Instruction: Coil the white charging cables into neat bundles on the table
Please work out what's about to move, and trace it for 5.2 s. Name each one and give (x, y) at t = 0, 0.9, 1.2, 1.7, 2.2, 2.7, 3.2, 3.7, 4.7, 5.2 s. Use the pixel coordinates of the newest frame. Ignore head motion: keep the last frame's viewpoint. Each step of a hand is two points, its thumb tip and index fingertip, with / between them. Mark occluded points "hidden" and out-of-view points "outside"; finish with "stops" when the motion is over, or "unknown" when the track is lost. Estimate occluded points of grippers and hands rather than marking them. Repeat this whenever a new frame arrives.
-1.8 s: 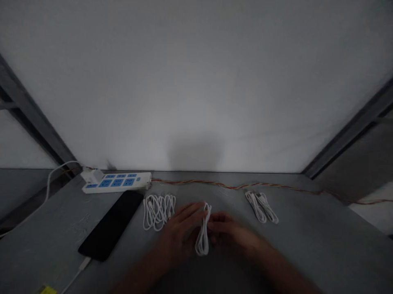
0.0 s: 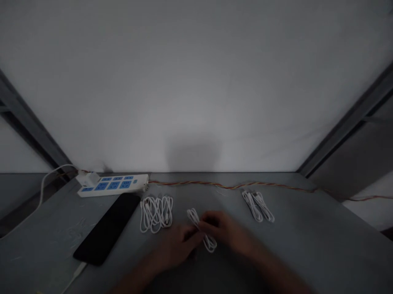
white charging cable: (202, 230) (249, 212) stops
white charging cable: (163, 212) (181, 219) (197, 231) (198, 217) (200, 222) (198, 216) (200, 218) (199, 209) (187, 206) (189, 206)
left hand: (205, 230)/(200, 249) (171, 219)/(185, 212) (177, 228)/(194, 212) (190, 225)/(194, 221) (191, 220)/(190, 217) (188, 225)/(193, 217) (183, 207)/(183, 202) (165, 192)/(167, 194) (185, 219)/(189, 218) (186, 220)/(190, 219)
right hand: (197, 223)/(199, 231) (223, 201)/(216, 196) (217, 232)/(194, 220) (204, 220)/(203, 222) (207, 214)/(207, 211) (208, 224)/(209, 227) (216, 220)/(209, 211) (240, 183)/(236, 187) (211, 216)/(206, 216) (211, 218)/(206, 218)

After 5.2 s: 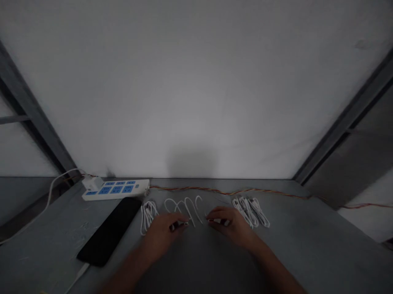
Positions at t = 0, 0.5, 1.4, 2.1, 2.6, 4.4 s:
white charging cable: (189, 210) (187, 209) (189, 209) (188, 209) (194, 216) (196, 206)
left hand: (185, 223)/(189, 222) (184, 221)/(188, 220) (183, 220)/(188, 220) (183, 221)/(189, 220) (181, 208)/(184, 206) (141, 189)/(147, 191)
right hand: (210, 222)/(204, 221) (209, 221)/(204, 220) (211, 221)/(205, 220) (211, 222)/(205, 221) (211, 211)/(212, 221) unknown

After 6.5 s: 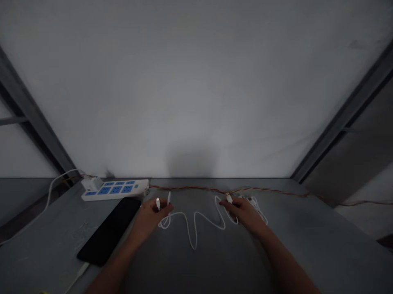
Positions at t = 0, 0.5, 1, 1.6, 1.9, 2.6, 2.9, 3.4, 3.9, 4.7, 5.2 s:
white charging cable: (195, 225) (193, 227) (190, 227) (190, 225) (194, 227) (200, 236) (199, 235) (200, 234) (196, 243) stops
left hand: (173, 204)/(169, 209) (179, 209)/(178, 212) (187, 219)/(183, 220) (193, 217)/(194, 224) (195, 224)/(197, 212) (199, 249)/(205, 254) (201, 243)/(210, 246) (202, 246)/(211, 247) (202, 250)/(211, 250) (202, 236)/(199, 249) (203, 234)/(202, 244)
right hand: (221, 200)/(231, 213) (215, 202)/(215, 214) unknown

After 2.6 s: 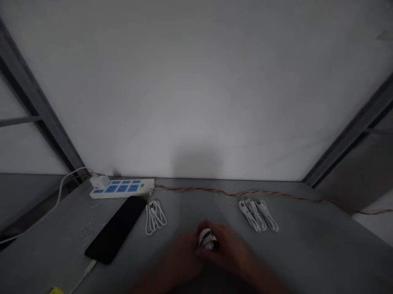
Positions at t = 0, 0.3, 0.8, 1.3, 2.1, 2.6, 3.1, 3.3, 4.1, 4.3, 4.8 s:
white charging cable: (206, 239) (205, 238) (206, 237) (202, 246) (204, 246) (205, 246) (199, 224) (199, 224) (203, 221) (202, 219) (204, 218)
left hand: (205, 252)/(211, 258) (207, 246)/(216, 250) (208, 249)/(218, 251) (208, 254)/(217, 255) (208, 240)/(206, 253) (210, 237)/(209, 247) (200, 219)/(199, 230) (199, 219)/(195, 231) (202, 220)/(206, 219) (200, 216)/(202, 214) (200, 223)/(207, 213)
right hand: (198, 253)/(197, 237) (198, 237)/(193, 231) (200, 231)/(201, 242) (198, 236)/(195, 239) (206, 232)/(209, 237) (207, 232)/(208, 234) (229, 202)/(228, 202) (228, 204)/(226, 205) (202, 219)/(196, 219) (202, 222)/(196, 220) (198, 218)/(203, 232)

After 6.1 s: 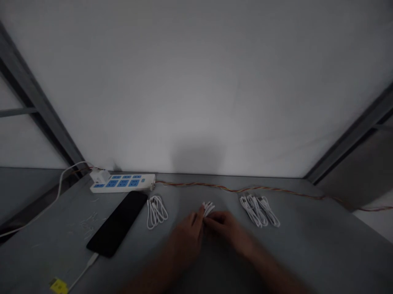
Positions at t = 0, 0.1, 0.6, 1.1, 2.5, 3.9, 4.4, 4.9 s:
white charging cable: (206, 212) (206, 213) (209, 212) (204, 213) (203, 220) (201, 222) (201, 219) (203, 217)
left hand: (201, 223)/(206, 207) (201, 223)/(207, 207) (203, 224)/(208, 207) (204, 215)/(208, 213) (204, 216)/(204, 218) (207, 222)/(207, 219) (209, 220)/(204, 215) (209, 226)/(207, 218)
right hand: (201, 217)/(202, 229) (201, 217)/(202, 229) (203, 217)/(199, 227) (202, 219)/(198, 220) (205, 222)/(203, 224) (206, 224)/(200, 223) (207, 223)/(204, 222) unknown

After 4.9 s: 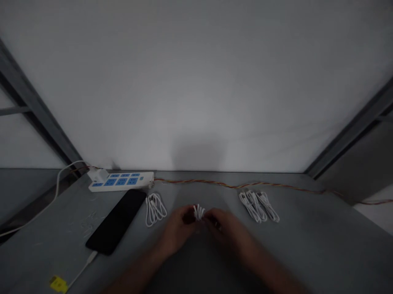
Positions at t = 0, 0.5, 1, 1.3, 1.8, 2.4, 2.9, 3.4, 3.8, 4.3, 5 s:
white charging cable: (199, 215) (194, 220) (195, 217) (198, 215) (229, 202) (250, 210) stops
white charging cable: (155, 209) (155, 209) (155, 209) (155, 209) (156, 202) (190, 217) (192, 221) (195, 211) (195, 198) stops
left hand: (207, 223)/(205, 215) (202, 215)/(203, 214) (203, 217)/(202, 211) (205, 217)/(202, 208) (175, 204)/(175, 198) (181, 207)/(182, 202) (180, 212)/(180, 212) (176, 192)/(179, 190) (180, 203)/(184, 201) (182, 206)/(186, 204) (179, 207)/(185, 205)

